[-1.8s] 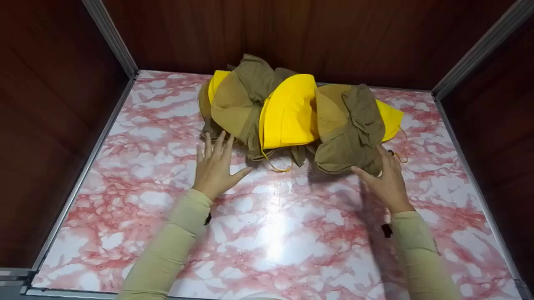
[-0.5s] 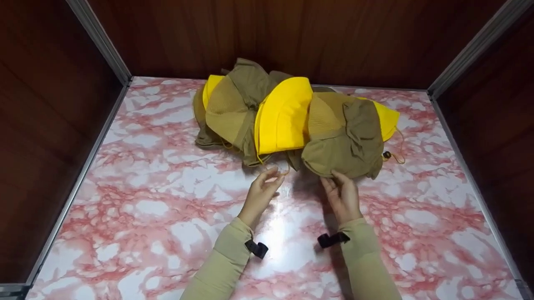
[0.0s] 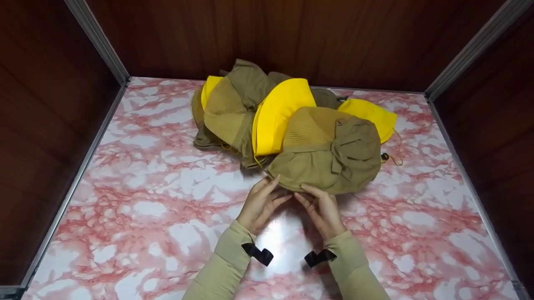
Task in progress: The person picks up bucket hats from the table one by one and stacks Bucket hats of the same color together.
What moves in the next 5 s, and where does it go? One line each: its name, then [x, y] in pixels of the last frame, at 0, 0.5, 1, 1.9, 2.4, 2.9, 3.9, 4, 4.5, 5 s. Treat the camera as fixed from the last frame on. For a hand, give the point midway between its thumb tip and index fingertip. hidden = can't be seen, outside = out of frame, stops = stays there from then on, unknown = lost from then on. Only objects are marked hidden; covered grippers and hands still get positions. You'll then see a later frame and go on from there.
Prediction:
khaki bucket hat with mesh crown and bow: [327, 151] [315, 160] [308, 161] [300, 169] [289, 168] [290, 170] [278, 182] [275, 186] [247, 195] [219, 199]
left hand: [286, 171] [275, 170] [270, 169] [256, 169] [268, 173] [267, 178] [224, 158] [222, 160] [191, 170] [167, 175]
right hand: [307, 182] [297, 190] [327, 178] [341, 174] [325, 182] [328, 177] [346, 166] [344, 167] [321, 182] [298, 192]

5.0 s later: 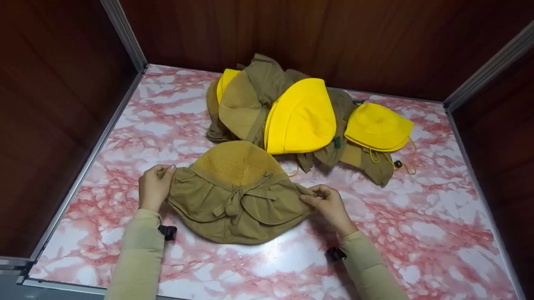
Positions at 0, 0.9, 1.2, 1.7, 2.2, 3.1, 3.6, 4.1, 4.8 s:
khaki bucket hat with mesh crown and bow: [239, 192] [228, 191] [219, 187] stops
yellow bucket hat with green sprout: [301, 118] [301, 118] [301, 118] [301, 118] [306, 119] [319, 134] [330, 150] [311, 145] [302, 130]
left hand: [178, 164] [169, 169] [166, 171] [167, 172] [168, 172] [272, 141] [298, 130] [293, 140] [284, 146]
right hand: [308, 192] [297, 195] [302, 177] [317, 146] [318, 139] [336, 136] [339, 151] [339, 152] [333, 166]

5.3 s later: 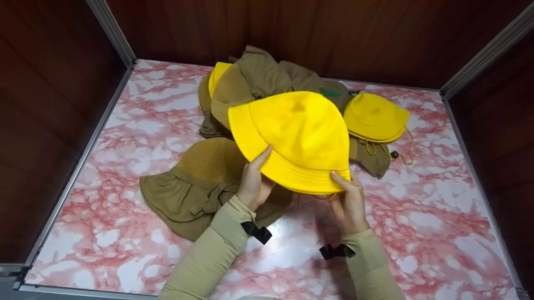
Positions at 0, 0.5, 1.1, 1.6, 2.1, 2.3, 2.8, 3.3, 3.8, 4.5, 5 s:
yellow bucket hat with green sprout: [296, 142] [299, 144] [309, 144] [315, 145] [333, 150] [345, 153] [364, 170] [366, 190] [355, 202] [351, 203] [344, 202]
left hand: [280, 141] [281, 147] [291, 153] [295, 156] [296, 157] [295, 157] [299, 166] [316, 188] [310, 196] [306, 194] [301, 184]
right hand: [338, 161] [352, 158] [356, 156] [363, 157] [380, 162] [390, 165] [413, 179] [419, 198] [403, 207] [402, 210] [398, 177]

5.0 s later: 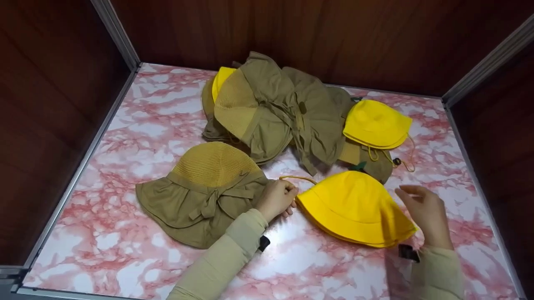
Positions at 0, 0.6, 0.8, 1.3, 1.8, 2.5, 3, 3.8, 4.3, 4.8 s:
yellow bucket hat with green sprout: [377, 124] [377, 124] [377, 124] [384, 126] [382, 137] [360, 141] [355, 142] [352, 152] [354, 156] [346, 159]
left hand: [303, 190] [304, 190] [304, 189] [306, 187] [313, 182] [315, 156] [310, 156] [295, 154] stops
right hand: [401, 184] [383, 140] [376, 137] [380, 137] [371, 144] [335, 162] [332, 165] [371, 155] [376, 157] [364, 166]

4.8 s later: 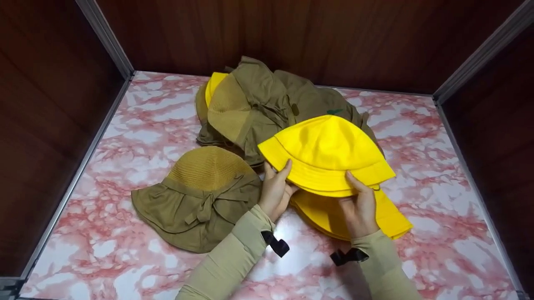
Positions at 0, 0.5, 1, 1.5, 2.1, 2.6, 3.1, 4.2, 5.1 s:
yellow bucket hat with green sprout: [327, 156] [325, 161] [327, 167] [342, 180] [352, 205] [351, 208] [349, 208] [338, 209] [338, 209]
left hand: [287, 152] [285, 152] [290, 155] [297, 161] [313, 185] [312, 191] [308, 189] [247, 134] [256, 131]
right hand: [356, 164] [367, 167] [374, 174] [389, 181] [396, 199] [394, 205] [392, 206] [337, 161] [311, 140]

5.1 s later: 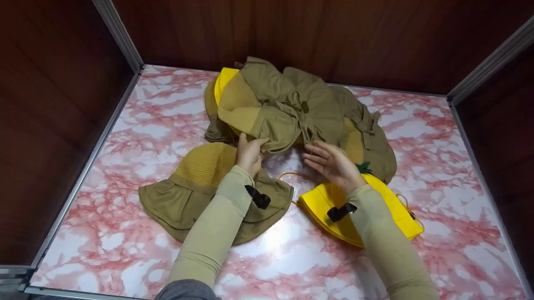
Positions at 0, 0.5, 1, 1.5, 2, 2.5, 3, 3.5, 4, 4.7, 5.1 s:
khaki bucket hat with mesh crown and bow: [259, 107] [270, 115] [293, 136] [308, 143] [317, 131] [323, 129] [312, 131] [300, 132] [295, 138] [290, 146] [289, 150]
left hand: [265, 129] [275, 128] [287, 144] [288, 149] [266, 131] [272, 134] [289, 138] [274, 137] [260, 140] [250, 143] [239, 143]
right hand: [321, 139] [324, 133] [336, 128] [339, 137] [344, 142] [337, 144] [326, 146] [335, 147] [362, 142] [353, 149] [352, 148]

